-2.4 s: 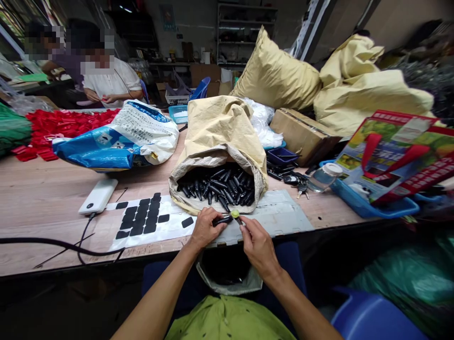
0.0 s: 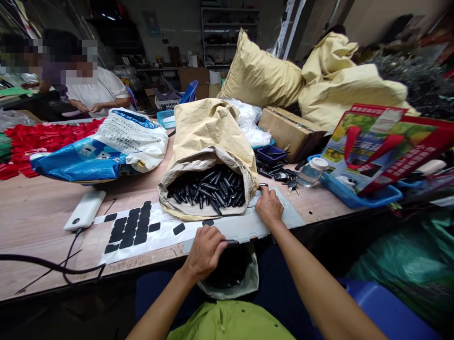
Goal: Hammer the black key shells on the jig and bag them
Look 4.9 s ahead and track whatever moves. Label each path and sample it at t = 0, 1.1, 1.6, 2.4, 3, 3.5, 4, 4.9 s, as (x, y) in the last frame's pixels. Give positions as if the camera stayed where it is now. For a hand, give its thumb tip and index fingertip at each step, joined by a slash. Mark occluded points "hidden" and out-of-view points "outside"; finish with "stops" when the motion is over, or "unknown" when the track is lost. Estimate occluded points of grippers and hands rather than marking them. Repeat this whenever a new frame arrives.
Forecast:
small hammer with yellow-green tip: (263, 193) (264, 192) (264, 191) (264, 192) (231, 223) (223, 228) (245, 214) (263, 189)
black key shell: hidden hidden (207, 194) (215, 224) (216, 223) (213, 224) (216, 223) (217, 222)
left hand: (225, 241)/(226, 244) (210, 190)/(208, 197) (211, 188)/(209, 195) (216, 226)/(217, 221) (218, 227)/(217, 223) (216, 227)/(217, 223) (217, 227)/(217, 223) (215, 222)/(217, 223)
right hand: (263, 197)/(263, 189) (263, 197)/(264, 189) (264, 197)/(264, 189) (263, 196)/(265, 189) (236, 227)/(229, 216) (228, 233)/(220, 225) (246, 219)/(242, 209) (263, 192)/(264, 188)

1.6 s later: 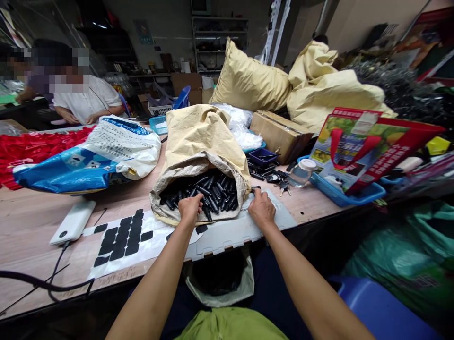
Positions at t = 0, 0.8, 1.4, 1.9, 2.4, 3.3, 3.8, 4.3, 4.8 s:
small hammer with yellow-green tip: (256, 194) (256, 195) (223, 227) (216, 233) (236, 218) (255, 192) stops
black key shell: (199, 199) (209, 229) (209, 228) (207, 230) (209, 228) (210, 227) (233, 275) hidden hidden
left hand: (203, 194)/(201, 201) (210, 231)/(210, 226) (211, 232)/(210, 228) (210, 232)/(210, 228) (210, 232)/(210, 228) (208, 227)/(210, 228) (227, 273)/(231, 266) (209, 220)/(207, 217) (203, 187)/(200, 194)
right hand: (256, 200)/(256, 192) (255, 198)/(257, 192) (228, 231)/(221, 221) (220, 238)/(213, 230) (238, 222)/(234, 213) (255, 195)/(256, 191) stops

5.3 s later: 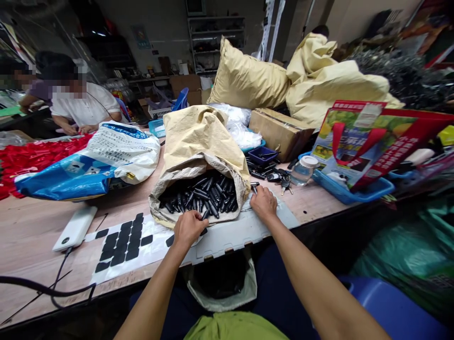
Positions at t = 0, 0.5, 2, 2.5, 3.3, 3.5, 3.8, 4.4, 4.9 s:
small hammer with yellow-green tip: (255, 191) (257, 191) (266, 194) (259, 192) stops
black key shell: (204, 215) (211, 230) (211, 230) (212, 227) (210, 226) (210, 226) (211, 227) hidden hidden
left hand: (204, 221)/(202, 223) (213, 233)/(211, 229) (211, 234)/(210, 229) (210, 228)/(211, 229) (206, 225)/(207, 234) (206, 225)/(206, 235) (207, 225)/(207, 235) (224, 278)/(227, 270) (216, 211)/(211, 213)
right hand: (255, 194)/(257, 191) (257, 193)/(257, 190) (268, 200)/(265, 189) (259, 196)/(259, 188) stops

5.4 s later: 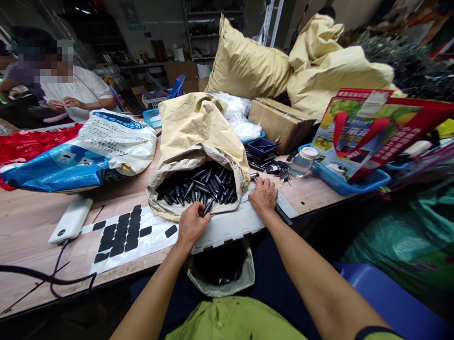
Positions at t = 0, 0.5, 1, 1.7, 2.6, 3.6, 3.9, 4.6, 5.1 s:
small hammer with yellow-green tip: (257, 182) (259, 183) (216, 225) (219, 224) (253, 183) stops
black key shell: (207, 208) (210, 222) (205, 224) (206, 224) (210, 222) (232, 257) hidden hidden hidden
black key shell: hidden hidden hidden hidden hidden hidden hidden (209, 210) (209, 220)
left hand: (206, 215)/(205, 211) (210, 226)/(209, 222) (210, 226)/(210, 220) (210, 226)/(209, 221) (210, 224)/(210, 221) (227, 252)/(227, 250) (210, 213)/(213, 207) (207, 212)/(210, 207) (212, 223)/(211, 218)
right hand: (256, 187)/(258, 182) (262, 186)/(260, 180) (224, 228)/(214, 218) (229, 227)/(218, 216) (253, 184)/(252, 180) stops

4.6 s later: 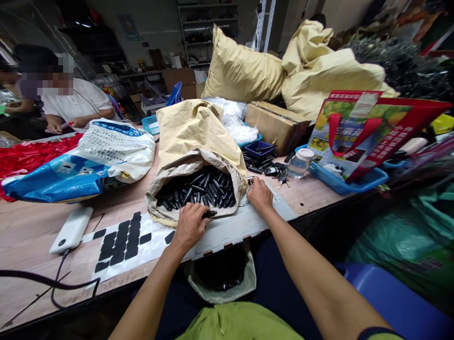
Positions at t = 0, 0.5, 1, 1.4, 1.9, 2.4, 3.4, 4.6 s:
small hammer with yellow-green tip: (252, 185) (253, 185) (236, 202) (214, 225) (231, 204) (250, 170) (254, 185) (254, 186)
black key shell: (209, 214) (209, 225) (209, 224) (205, 225) (210, 224) (209, 224) (210, 221) (206, 220)
left hand: (206, 217)/(209, 211) (212, 227)/(210, 223) (212, 227)/(210, 222) (212, 226)/(210, 224) (212, 226)/(211, 223) (211, 227)/(210, 223) (207, 220)/(210, 223) (204, 219)/(206, 221)
right hand: (252, 187)/(252, 182) (251, 187)/(253, 184) (238, 203)/(233, 195) (220, 227)/(213, 219) (231, 206)/(223, 200) (250, 172)/(248, 166) (253, 187)/(253, 183) (253, 187)/(253, 182)

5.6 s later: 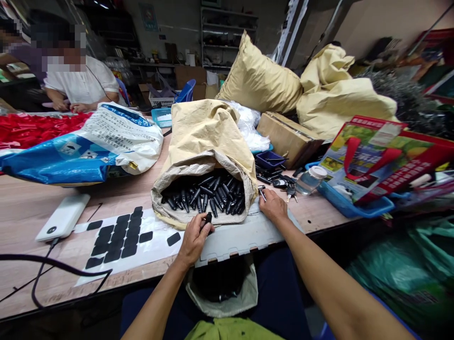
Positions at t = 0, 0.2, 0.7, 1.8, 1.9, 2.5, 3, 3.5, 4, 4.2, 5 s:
black key shell: (207, 220) (207, 219) (207, 222) (221, 252) (222, 258) (223, 263) (231, 268) (233, 283) (226, 280) hidden hidden
left hand: (210, 223)/(211, 216) (209, 222)/(212, 216) (210, 222)/(212, 222) (220, 246)/(224, 253) (221, 250)/(228, 257) (221, 252)/(229, 255) (240, 268)/(236, 266) (235, 286)/(236, 293) (232, 287)/(232, 283) (234, 288)/(230, 289) (211, 227)/(210, 224)

